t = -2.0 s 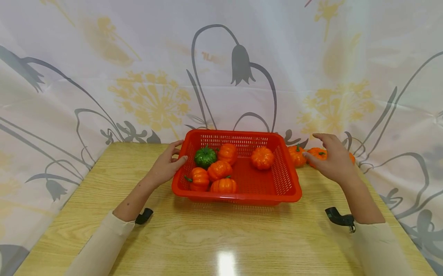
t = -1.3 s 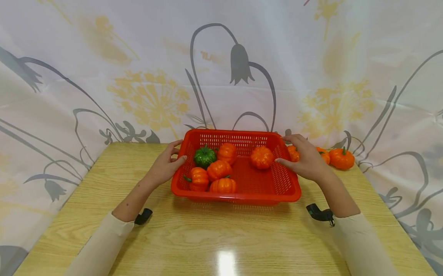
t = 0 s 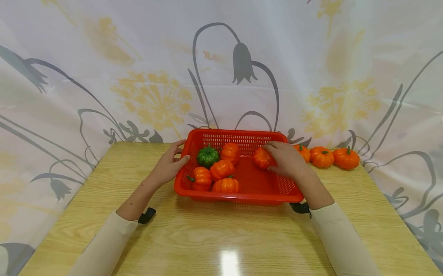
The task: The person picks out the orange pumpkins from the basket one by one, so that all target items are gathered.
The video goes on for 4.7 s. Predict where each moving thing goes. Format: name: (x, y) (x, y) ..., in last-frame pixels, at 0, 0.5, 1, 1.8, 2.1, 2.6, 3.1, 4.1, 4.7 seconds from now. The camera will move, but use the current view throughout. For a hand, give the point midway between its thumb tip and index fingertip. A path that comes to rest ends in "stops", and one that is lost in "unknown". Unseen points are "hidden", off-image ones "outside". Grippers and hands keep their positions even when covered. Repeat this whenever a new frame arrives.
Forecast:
small orange pumpkin: (264, 159) (265, 161) (267, 160) (271, 153) (273, 153) (288, 157) (299, 155) (313, 162) (309, 168)
right hand: (267, 158) (267, 160) (265, 157) (270, 149) (273, 151) (288, 155) (297, 153) (310, 159) (305, 166)

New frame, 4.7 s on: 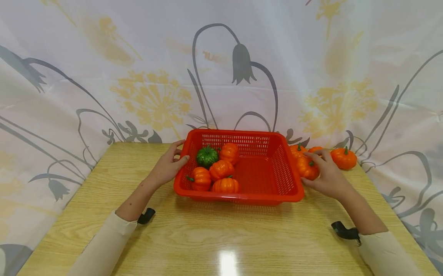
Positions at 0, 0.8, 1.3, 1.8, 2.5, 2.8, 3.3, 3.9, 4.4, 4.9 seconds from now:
right hand: (303, 166) (301, 171) (304, 170) (309, 162) (277, 170) (265, 172) (246, 176) (232, 179) (231, 184) (230, 184)

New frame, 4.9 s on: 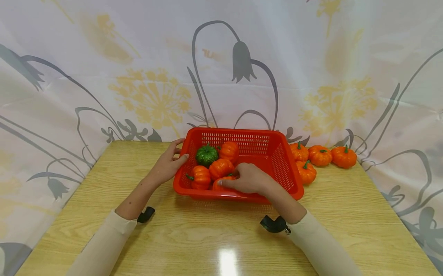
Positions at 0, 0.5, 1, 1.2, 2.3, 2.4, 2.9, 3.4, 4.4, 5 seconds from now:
small orange pumpkin: (226, 186) (231, 184) (239, 182) (243, 180) (276, 170) (281, 169) (298, 166) (314, 163) (330, 165) (328, 172)
right hand: (230, 182) (232, 178) (241, 178) (245, 175) (278, 168) (283, 168) (299, 165) (315, 161) (331, 164) (330, 171)

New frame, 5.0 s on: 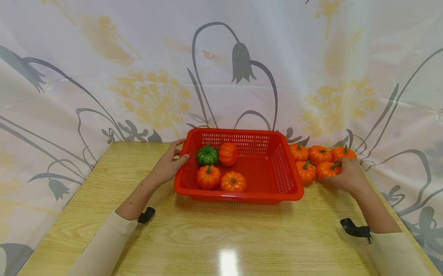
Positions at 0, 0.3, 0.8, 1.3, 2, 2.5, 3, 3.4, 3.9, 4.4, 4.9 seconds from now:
right hand: (330, 171) (329, 172) (330, 166) (307, 161) (272, 170) (252, 174) (236, 176) (231, 181) (233, 180) (234, 180) (235, 176)

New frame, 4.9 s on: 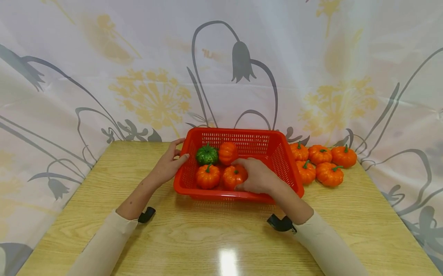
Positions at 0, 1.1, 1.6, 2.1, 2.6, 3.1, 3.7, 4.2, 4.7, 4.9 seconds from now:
small orange pumpkin: (235, 177) (241, 174) (255, 170) (272, 167) (291, 164) (310, 163) (330, 162) (340, 160) (347, 161) (349, 162)
right hand: (235, 176) (240, 173) (256, 170) (273, 166) (292, 164) (310, 163) (329, 161) (340, 159) (349, 160) (351, 160)

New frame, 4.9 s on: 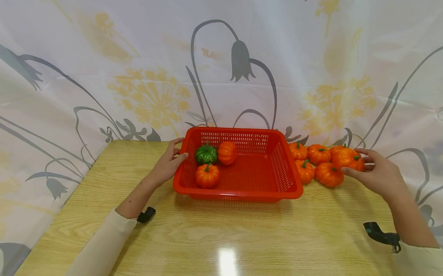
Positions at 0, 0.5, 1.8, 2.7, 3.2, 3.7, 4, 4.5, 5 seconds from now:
small orange pumpkin: (347, 161) (357, 163) (355, 173) stops
right hand: (350, 159) (359, 159) (355, 170) (358, 168) (347, 159) (321, 154) (308, 151) (293, 143) (268, 133)

